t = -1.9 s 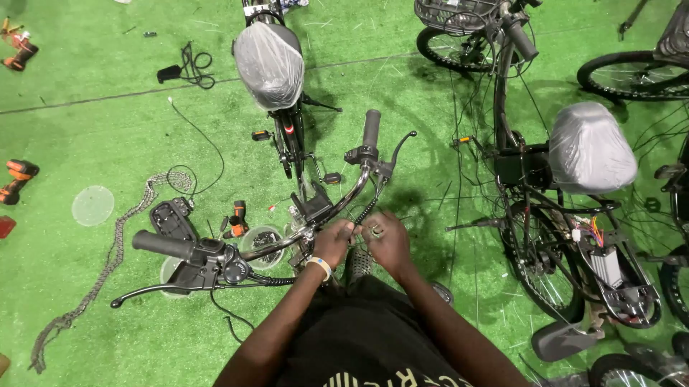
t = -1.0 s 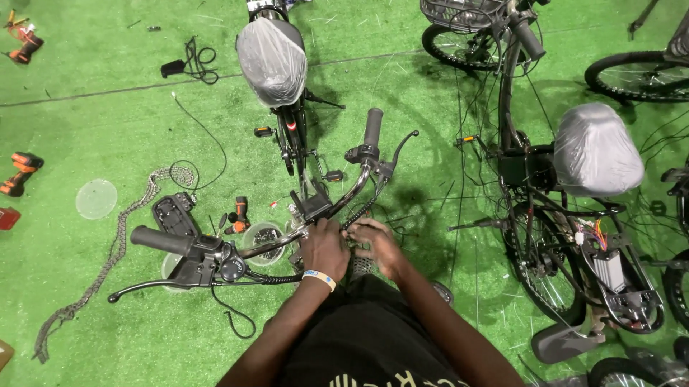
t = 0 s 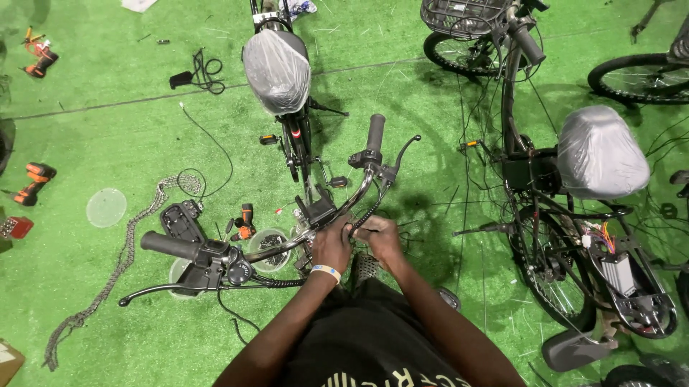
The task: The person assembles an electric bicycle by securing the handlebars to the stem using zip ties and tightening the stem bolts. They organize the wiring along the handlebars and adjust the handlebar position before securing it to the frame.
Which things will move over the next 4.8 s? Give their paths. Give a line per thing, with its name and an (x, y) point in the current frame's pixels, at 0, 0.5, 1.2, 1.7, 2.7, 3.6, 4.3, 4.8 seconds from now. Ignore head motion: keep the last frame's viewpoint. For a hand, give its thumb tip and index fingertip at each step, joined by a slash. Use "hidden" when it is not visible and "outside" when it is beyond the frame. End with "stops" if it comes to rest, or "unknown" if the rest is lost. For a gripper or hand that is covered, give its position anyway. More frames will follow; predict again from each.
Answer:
left hand: (349, 229)/(350, 219) (346, 249)/(341, 237) (349, 230)/(355, 228) (347, 232)/(349, 227) (340, 237)/(347, 229) (345, 229)/(347, 227) (354, 258)/(361, 261) (341, 232)/(343, 229)

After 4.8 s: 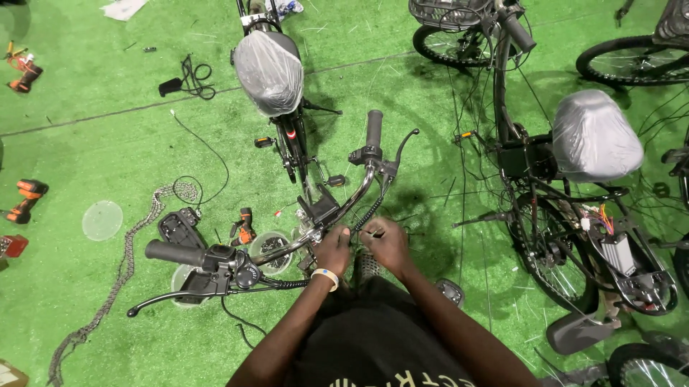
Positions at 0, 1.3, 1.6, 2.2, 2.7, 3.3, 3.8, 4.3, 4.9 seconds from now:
left hand: (345, 229)/(347, 226) (363, 259)/(368, 253) (342, 245)/(344, 245) (346, 224)/(353, 226) (345, 247)/(333, 234) (362, 260)/(363, 262) (348, 235)/(352, 228) (341, 232)/(343, 223) (355, 257)/(358, 262)
right hand: (362, 233)/(365, 231) (360, 235)/(359, 234) (363, 236)/(364, 235) (359, 231)/(357, 226) (353, 240)/(347, 225) (352, 237)/(354, 234) (359, 236)/(361, 241) (351, 237)/(351, 229) (348, 235)/(351, 239)

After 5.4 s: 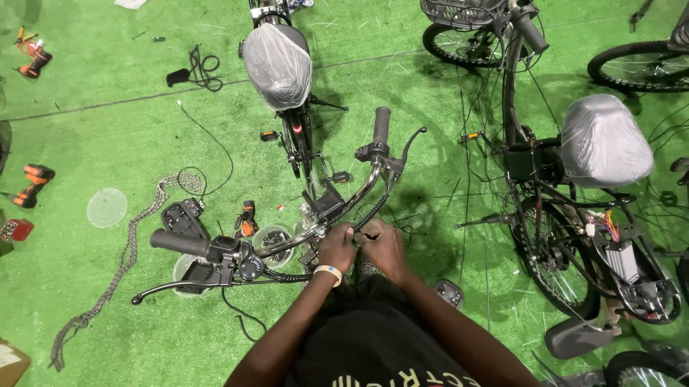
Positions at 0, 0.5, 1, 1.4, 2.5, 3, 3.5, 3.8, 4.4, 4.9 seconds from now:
left hand: (349, 227)/(352, 225) (350, 257)/(345, 223) (355, 244)/(358, 256) (346, 243)/(344, 235) (350, 232)/(349, 225) (339, 251)/(336, 229) (350, 245)/(356, 261) (345, 257)/(338, 235) (344, 239)/(347, 234) (345, 242)/(342, 234)
right hand: (363, 233)/(362, 234) (354, 235)/(350, 224) (350, 230)/(356, 229) (353, 236)/(356, 233) (354, 235)/(352, 228) (355, 236)/(355, 221) (351, 234)/(352, 238) (354, 237)/(356, 235) (356, 235)/(357, 234) (351, 234)/(347, 227)

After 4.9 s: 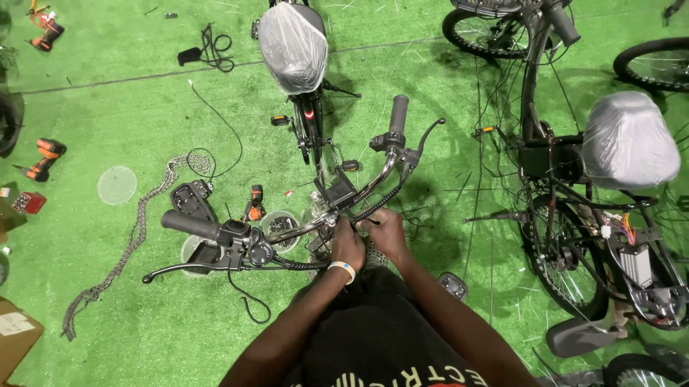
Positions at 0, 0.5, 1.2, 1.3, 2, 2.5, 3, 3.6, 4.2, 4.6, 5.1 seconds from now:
left hand: (356, 232)/(353, 225) (348, 223)/(351, 220) (356, 236)/(357, 229) (348, 237)/(347, 229) (354, 228)/(355, 225) (350, 230)/(347, 229) (362, 237)/(369, 237) (349, 222)/(356, 221) (348, 224)/(341, 222) (348, 226)/(347, 227) (355, 233)/(352, 238)

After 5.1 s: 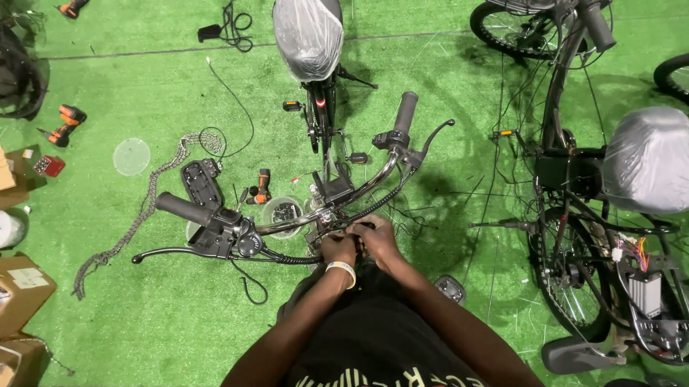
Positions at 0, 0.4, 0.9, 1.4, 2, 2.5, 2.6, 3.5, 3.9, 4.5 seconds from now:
left hand: (351, 231)/(348, 236) (347, 233)/(339, 227) (344, 235)/(340, 229) (345, 232)/(343, 226) (348, 225)/(349, 217) (346, 223)/(353, 221) (342, 219)/(345, 209) (334, 223)/(335, 219) (346, 221)/(341, 221) (359, 239)/(339, 225)
right hand: (352, 226)/(352, 223) (357, 226)/(357, 223) (354, 226)/(356, 225) (356, 226)/(357, 224) (356, 226)/(357, 225) (360, 226)/(361, 223) (358, 225)/(355, 220) (353, 226)/(344, 215) (353, 225)/(345, 215) (353, 214)/(353, 207)

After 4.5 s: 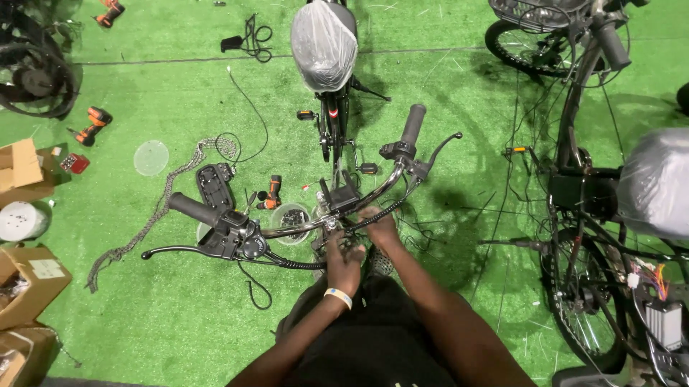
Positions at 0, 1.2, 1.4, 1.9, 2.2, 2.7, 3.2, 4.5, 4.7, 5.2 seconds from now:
coiled black cable with white connector: hidden (383, 256) (375, 263) (360, 266) (354, 269) (361, 268) (363, 266) (370, 267) (368, 261) (366, 283)
left hand: (363, 247)/(344, 232) (369, 251)/(375, 256) (374, 264)/(376, 257) (350, 270)/(356, 259) (348, 268)/(357, 259) (348, 269)/(355, 260) (354, 271)/(362, 262) (367, 270)/(364, 263) (368, 268)/(368, 257) (362, 278)/(358, 275)
right hand: (359, 222)/(359, 215) (391, 237)/(398, 235) (386, 251)/(391, 248) (347, 282)/(357, 279) (342, 282)/(343, 279) (360, 271)/(360, 269) (368, 272)/(365, 265) (371, 273)/(370, 271) (390, 255)/(389, 250) (451, 223)/(451, 220)

